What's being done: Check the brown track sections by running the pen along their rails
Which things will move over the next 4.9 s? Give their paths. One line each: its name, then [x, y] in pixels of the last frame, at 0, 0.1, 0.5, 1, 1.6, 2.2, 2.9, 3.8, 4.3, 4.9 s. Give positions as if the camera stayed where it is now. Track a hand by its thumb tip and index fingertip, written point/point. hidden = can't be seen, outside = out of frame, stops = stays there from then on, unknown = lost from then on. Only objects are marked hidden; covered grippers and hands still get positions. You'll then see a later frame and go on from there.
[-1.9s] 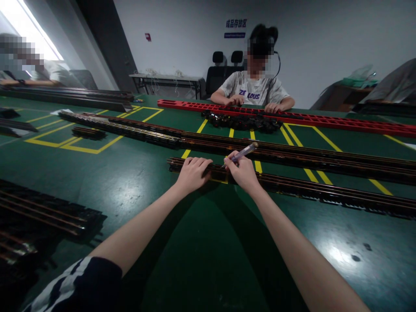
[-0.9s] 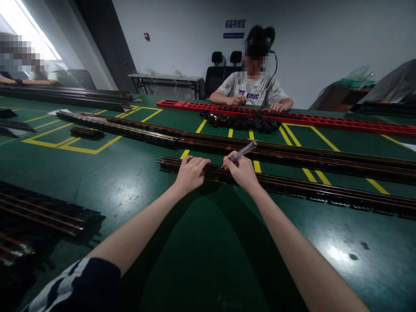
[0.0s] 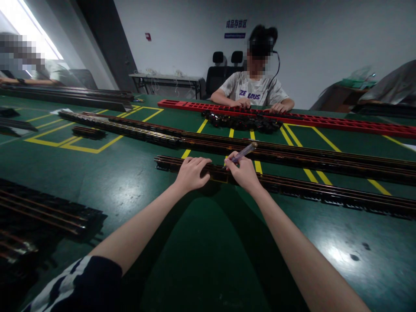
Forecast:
long brown track section: [332, 194] [332, 194] [332, 194] [332, 194] [330, 193] [323, 192] stops

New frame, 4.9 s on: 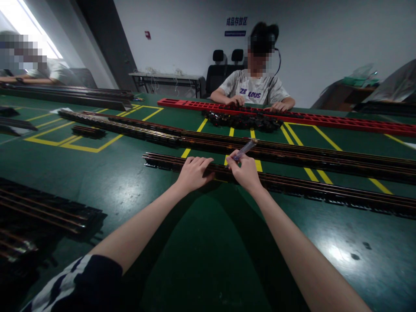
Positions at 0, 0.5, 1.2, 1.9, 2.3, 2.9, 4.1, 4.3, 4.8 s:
long brown track section: [321, 191] [321, 191] [318, 191] [309, 189] [308, 190] [308, 189] [308, 190] [307, 189] [302, 188]
left hand: [213, 173]/[213, 161] [213, 172]/[213, 161] [209, 171]/[213, 161] [202, 170]/[214, 162] [202, 169]/[213, 162] [212, 173]/[214, 161] [214, 172]/[213, 161] [211, 172]/[212, 161] [205, 171]/[213, 162]

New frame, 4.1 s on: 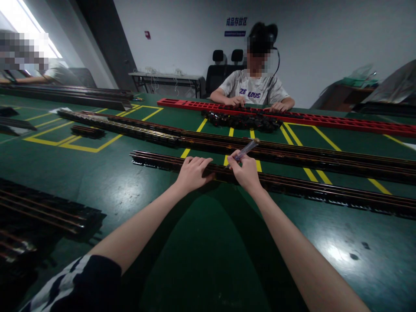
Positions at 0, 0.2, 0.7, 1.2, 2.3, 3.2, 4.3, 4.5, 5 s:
long brown track section: [307, 190] [306, 189] [302, 188] [296, 187] stops
translucent purple pen: [244, 152] [246, 152] [245, 152] [241, 154] [242, 153] [241, 151] [247, 155] [249, 158] [251, 160]
left hand: [213, 172]/[212, 161] [211, 172]/[212, 161] [205, 171]/[213, 162] [201, 170]/[212, 161] [209, 172]/[213, 161] [212, 174]/[212, 163] [212, 173]/[212, 161] stops
right hand: [228, 156]/[229, 163] [228, 156]/[229, 163] [227, 156]/[228, 163] [225, 158]/[226, 165] [226, 157]/[228, 164] [222, 163]/[227, 166] [226, 161]/[229, 165] [229, 162]/[231, 166] [232, 163]/[234, 168]

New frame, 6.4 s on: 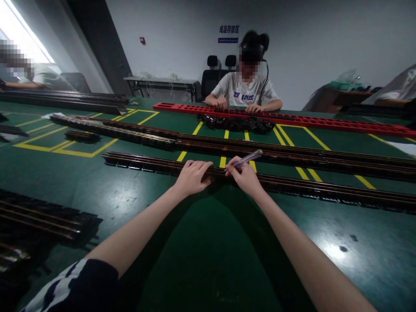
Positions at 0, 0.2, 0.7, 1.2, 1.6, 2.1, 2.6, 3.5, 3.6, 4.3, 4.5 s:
long brown track section: [280, 185] [280, 184] [279, 185] [279, 185] [279, 185] [280, 185] [278, 185] [270, 183] stops

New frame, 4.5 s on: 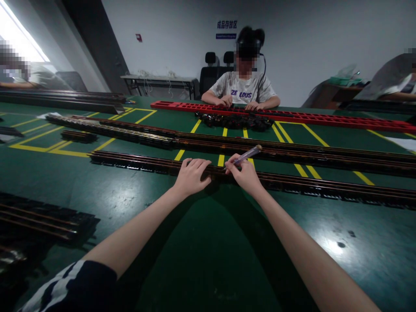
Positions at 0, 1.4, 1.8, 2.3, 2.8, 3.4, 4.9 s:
long brown track section: [267, 181] [267, 181] [267, 182] [267, 181] [266, 182] [266, 181] [255, 180]
left hand: [209, 175]/[212, 163] [211, 175]/[210, 166] [211, 174]/[210, 166] [212, 174]/[210, 166] [211, 174]/[210, 166] [211, 174]/[210, 166] [200, 173]/[211, 166]

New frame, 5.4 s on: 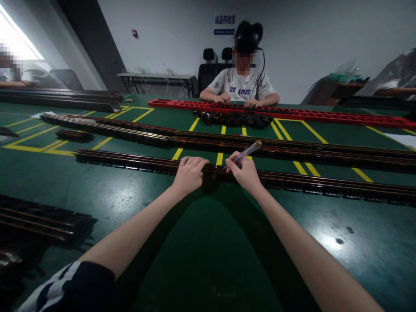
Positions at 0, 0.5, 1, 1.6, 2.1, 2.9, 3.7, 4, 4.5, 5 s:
long brown track section: [254, 178] [253, 177] [253, 177] [253, 177] [252, 177] [246, 176] [239, 176] stops
left hand: [199, 171]/[209, 163] [210, 174]/[209, 163] [213, 175]/[208, 164] [211, 174]/[209, 164] [209, 173]/[207, 165] [203, 172]/[208, 164] [200, 170]/[209, 165] [199, 171]/[210, 165] [211, 174]/[210, 164] [212, 173]/[209, 164]

